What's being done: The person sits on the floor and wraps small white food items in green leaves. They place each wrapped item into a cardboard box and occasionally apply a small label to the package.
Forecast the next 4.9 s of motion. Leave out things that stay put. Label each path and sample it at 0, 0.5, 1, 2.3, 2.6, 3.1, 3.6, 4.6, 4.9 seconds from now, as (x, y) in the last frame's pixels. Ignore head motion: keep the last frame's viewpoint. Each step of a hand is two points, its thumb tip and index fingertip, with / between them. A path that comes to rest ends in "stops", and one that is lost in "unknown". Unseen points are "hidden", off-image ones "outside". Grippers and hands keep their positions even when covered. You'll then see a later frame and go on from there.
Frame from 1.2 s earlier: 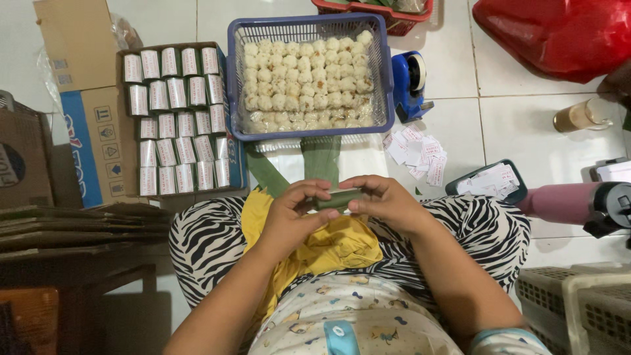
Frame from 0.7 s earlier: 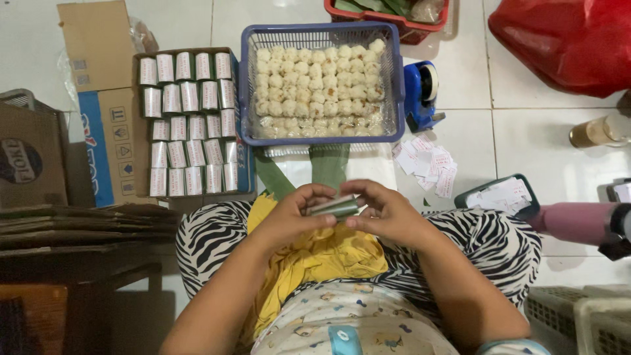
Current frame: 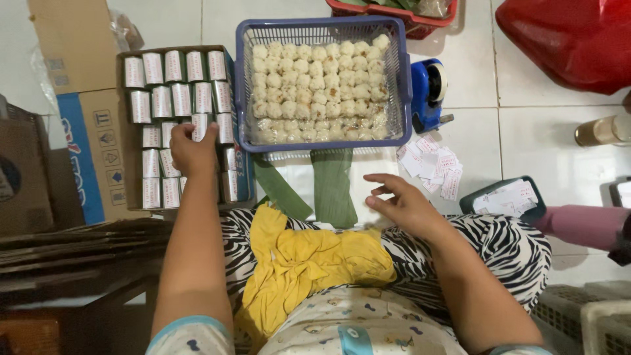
clear plastic sheet: (373, 187) (373, 187) (384, 198) (381, 193) (435, 56) (368, 92) (367, 95) (350, 214) (357, 257)
white rice ball: (361, 107) (361, 107) (361, 107) (361, 107) (361, 107) (362, 109) (365, 110) (341, 174) (341, 191)
left hand: (213, 128)/(191, 127) (211, 125)/(190, 124) (312, 174)/(300, 164) (328, 164)/(325, 159) (342, 213)/(337, 203) (358, 231)/(353, 215) (357, 235)/(352, 218) (313, 168)/(323, 159) (306, 186)/(304, 163)
right hand: (368, 201)/(367, 179) (377, 189)/(388, 176) (365, 186)/(381, 172) (381, 157)/(367, 158) (413, 98)/(412, 91) (358, 119)/(354, 102) (361, 121)/(359, 113) (357, 158)/(339, 158) (355, 175)/(337, 171)

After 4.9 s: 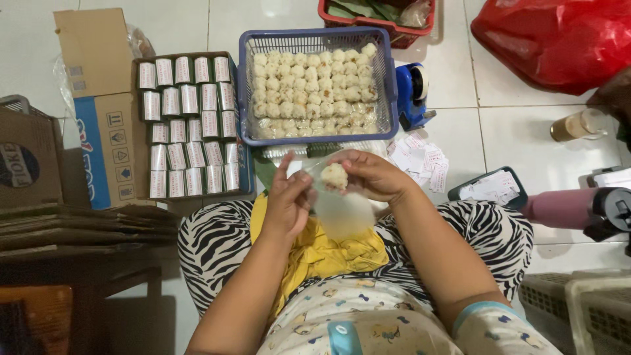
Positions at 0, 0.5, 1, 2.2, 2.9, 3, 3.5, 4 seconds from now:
clear plastic sheet: (342, 197) (342, 200) (346, 216) (342, 199) (350, 205) (350, 204) (352, 205) (335, 201)
white rice ball: (334, 177) (336, 189) (333, 201) (334, 207) (338, 208) (339, 206) (339, 205) (332, 202)
left hand: (303, 176)/(301, 157) (296, 179)/(336, 176) (314, 184)/(335, 175) (323, 187)/(351, 182) (350, 212)/(354, 206) (351, 214)/(353, 206) (350, 211)/(351, 199) (335, 198)/(339, 188)
right hand: (347, 164)/(331, 162) (345, 178)/(331, 164) (336, 195)/(346, 152) (356, 203)/(355, 197) (354, 192)/(352, 186) (353, 192)/(352, 187) (359, 190)/(349, 173) (354, 205)/(348, 191)

